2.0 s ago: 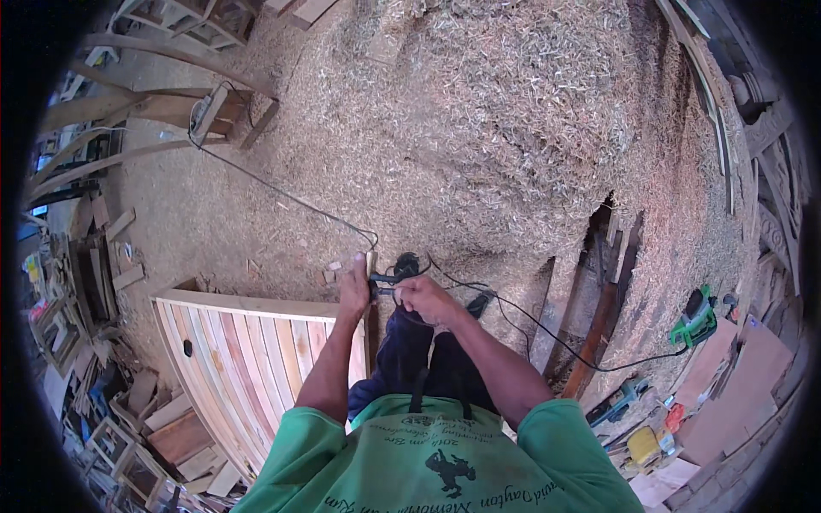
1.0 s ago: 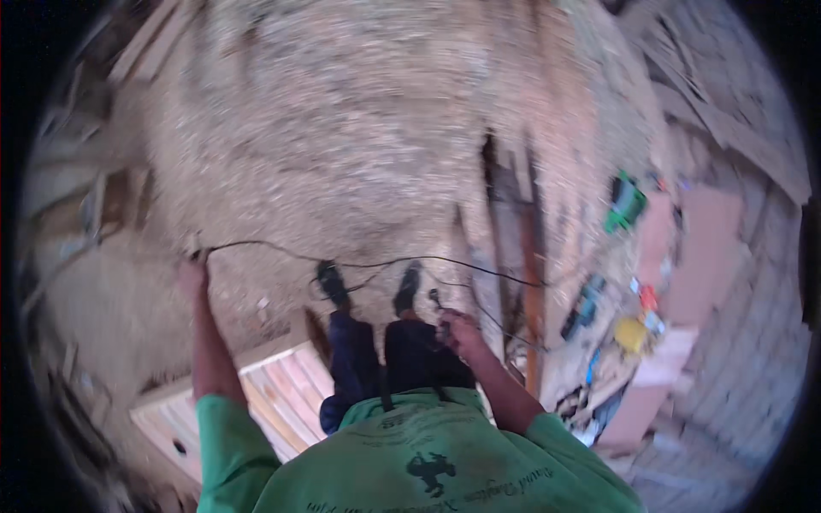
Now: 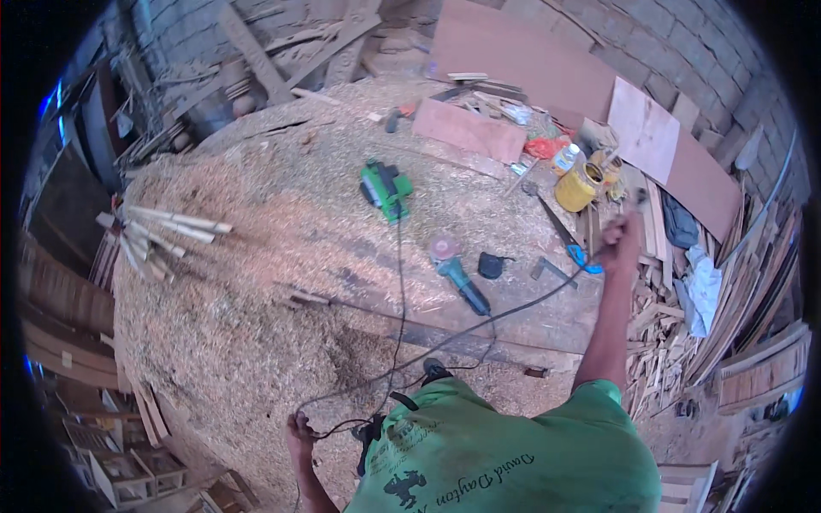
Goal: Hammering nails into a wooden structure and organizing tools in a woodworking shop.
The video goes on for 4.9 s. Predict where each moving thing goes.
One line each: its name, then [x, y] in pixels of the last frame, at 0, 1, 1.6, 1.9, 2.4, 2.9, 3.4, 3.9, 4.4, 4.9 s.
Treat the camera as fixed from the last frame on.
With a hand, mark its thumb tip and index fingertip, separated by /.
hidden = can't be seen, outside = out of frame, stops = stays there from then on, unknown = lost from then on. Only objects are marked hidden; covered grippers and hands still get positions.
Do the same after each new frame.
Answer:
teal angle grinder: [458, 276] [435, 280] [456, 290] [418, 286] [327, 183] [319, 196] [320, 204] stops
black grinder power cord: [455, 336] [434, 305] [398, 321] [389, 303] [323, 223] [322, 246] stops
left hand: [303, 415]/[305, 421] [410, 340]/[417, 328] [381, 340]/[377, 333] [410, 339]/[410, 330] [334, 341]/[317, 342] [390, 404]/[388, 405] [378, 404]/[378, 407] [368, 429]/[367, 431] [357, 416]/[357, 412] [371, 441]/[365, 439]
right hand: [618, 211]/[615, 216] [441, 312]/[456, 280] [452, 289]/[441, 302] [421, 294]/[408, 310] [328, 164]/[305, 194] [310, 213]/[322, 202] [441, 179]/[461, 158] [570, 157]/[576, 155] [563, 162]/[566, 157] [561, 160]/[570, 149]

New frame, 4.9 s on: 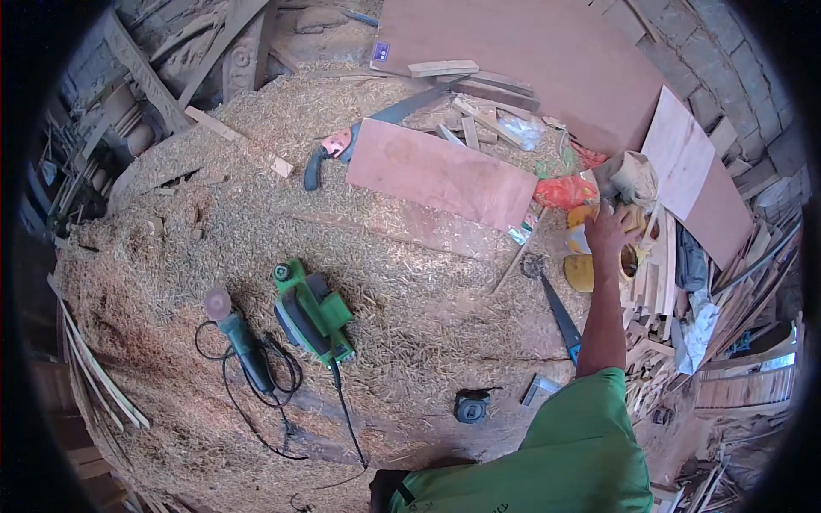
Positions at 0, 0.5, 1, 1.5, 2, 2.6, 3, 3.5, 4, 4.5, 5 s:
small reddish plywood board: [441, 174] [447, 187] [383, 254] stops
green and white cigarette pack: [521, 231] [521, 231] [521, 231] [504, 238] [487, 246] [316, 512] outside outside outside outside [332, 462]
left hand: outside/[355, 511] [351, 508]/[348, 501] [350, 503]/[345, 497] [362, 504]/[358, 500] [360, 508]/[356, 502] outside/[288, 507] outside outside outside outside [318, 454]/[317, 452]
right hand: [586, 220]/[601, 203] [515, 202]/[529, 197] [496, 252]/[511, 241] [507, 228]/[538, 221] [481, 257]/[506, 237] [325, 512]/[304, 446] outside outside outside outside [345, 475]/[318, 448]

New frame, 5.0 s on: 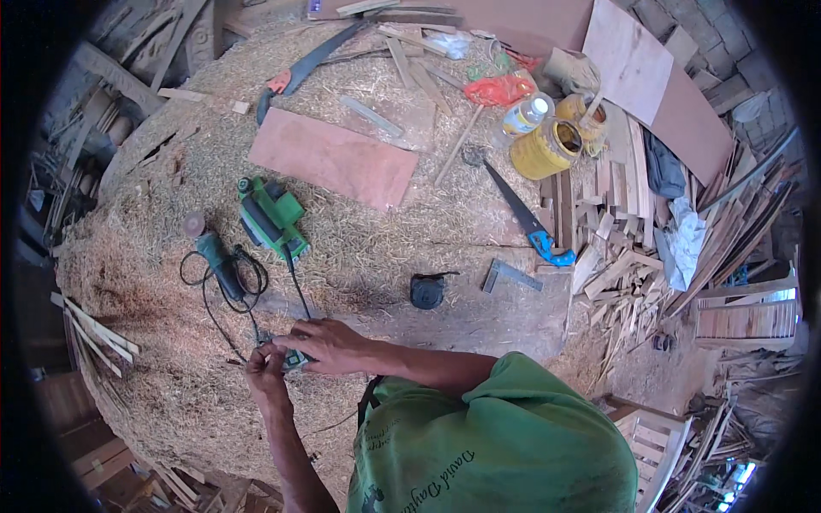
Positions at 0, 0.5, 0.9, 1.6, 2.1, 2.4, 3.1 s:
green and white cigarette pack: [293, 355] [292, 329] [292, 305] [354, 156] [380, 122] [380, 122] hidden
black tape measure: [427, 291] [427, 291] [427, 291] [427, 291] [422, 286] [415, 252] hidden
white cigarette: hidden [238, 361] [262, 354] [295, 345] [314, 419] [367, 434] [455, 447]
left hand: [279, 349]/[280, 347] [221, 340]/[223, 339] [271, 311]/[279, 306] [306, 337]/[289, 328] [319, 410]/[301, 404] [341, 416]/[322, 414] [451, 442]/[453, 441]
right hand: [307, 371]/[278, 339] [304, 348]/[284, 311] [296, 321]/[288, 283] [351, 171]/[360, 137] [412, 317]/[400, 284] [423, 266]/[405, 249] [367, 363]/[351, 363]

